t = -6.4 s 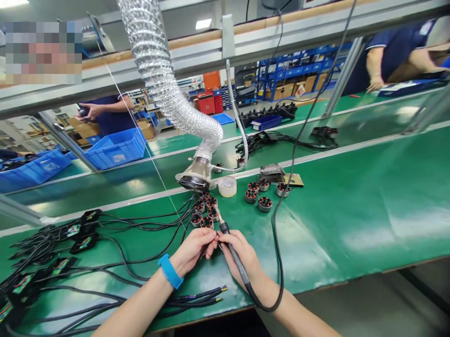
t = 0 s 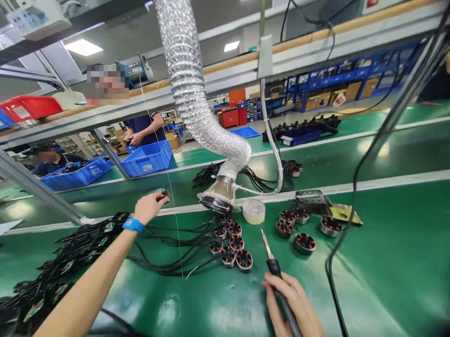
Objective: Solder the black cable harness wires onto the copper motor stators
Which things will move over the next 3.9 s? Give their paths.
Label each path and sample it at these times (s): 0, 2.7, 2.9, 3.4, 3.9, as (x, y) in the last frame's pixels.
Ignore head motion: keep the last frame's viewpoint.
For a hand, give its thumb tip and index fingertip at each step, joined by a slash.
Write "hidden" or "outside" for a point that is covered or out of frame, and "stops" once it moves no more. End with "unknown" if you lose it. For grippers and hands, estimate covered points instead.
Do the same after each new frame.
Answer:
soldering iron: hidden (276, 307) (263, 312) (267, 313) (266, 314)
copper motor stator: hidden (254, 296) (244, 302) (248, 301) (248, 304)
black cable harness: hidden (85, 316) (88, 313) (114, 312) (109, 314)
left hand: (169, 199)/(165, 200) outside (154, 331)/(157, 335) (225, 319)/(223, 301) (233, 292)/(230, 299)

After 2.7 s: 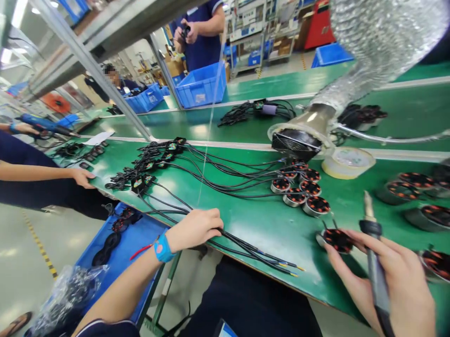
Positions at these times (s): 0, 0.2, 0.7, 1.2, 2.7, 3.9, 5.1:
soldering iron: (375, 262) (358, 259) (363, 262) (360, 262) (358, 253) (352, 237) (319, 228)
copper motor stator: (336, 242) (327, 241) (331, 242) (330, 245) (328, 243) (326, 234) (309, 225)
black cable harness: (176, 198) (179, 197) (194, 203) (196, 203) (197, 207) (191, 201) (187, 202)
left hand: (222, 234)/(220, 231) (225, 225)/(224, 228) (290, 243)/(286, 231) (312, 230)/(303, 233) (318, 227)/(316, 247) (312, 222)/(299, 233) (294, 202)/(285, 205)
right hand: (326, 240)/(350, 228) (322, 246)/(334, 228) (326, 245)/(340, 231) (328, 249)/(339, 233) (331, 247)/(335, 233) (323, 227)/(328, 215) (294, 213)/(302, 209)

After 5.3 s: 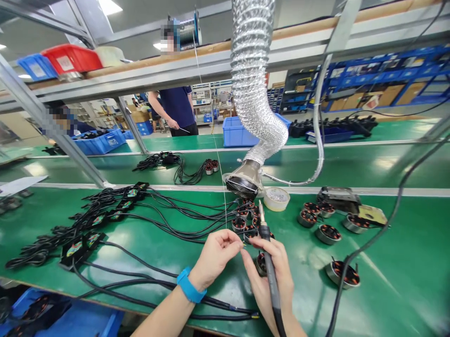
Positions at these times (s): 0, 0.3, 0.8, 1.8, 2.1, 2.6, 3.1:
soldering iron: (269, 260) (269, 257) (277, 266) (315, 289) (314, 290) (317, 289) (312, 285)
black cable harness: (144, 262) (142, 263) (146, 261) (158, 258) stops
left hand: (245, 243)/(240, 246) (248, 253)/(245, 253) (254, 264)/(248, 265) (253, 247)/(249, 251) stops
right hand: (247, 250)/(252, 241) (252, 247)/(252, 237) (260, 257)/(259, 246) (292, 272)/(286, 271) (290, 274)/(283, 272) (297, 274)/(289, 271) (290, 269)/(284, 262)

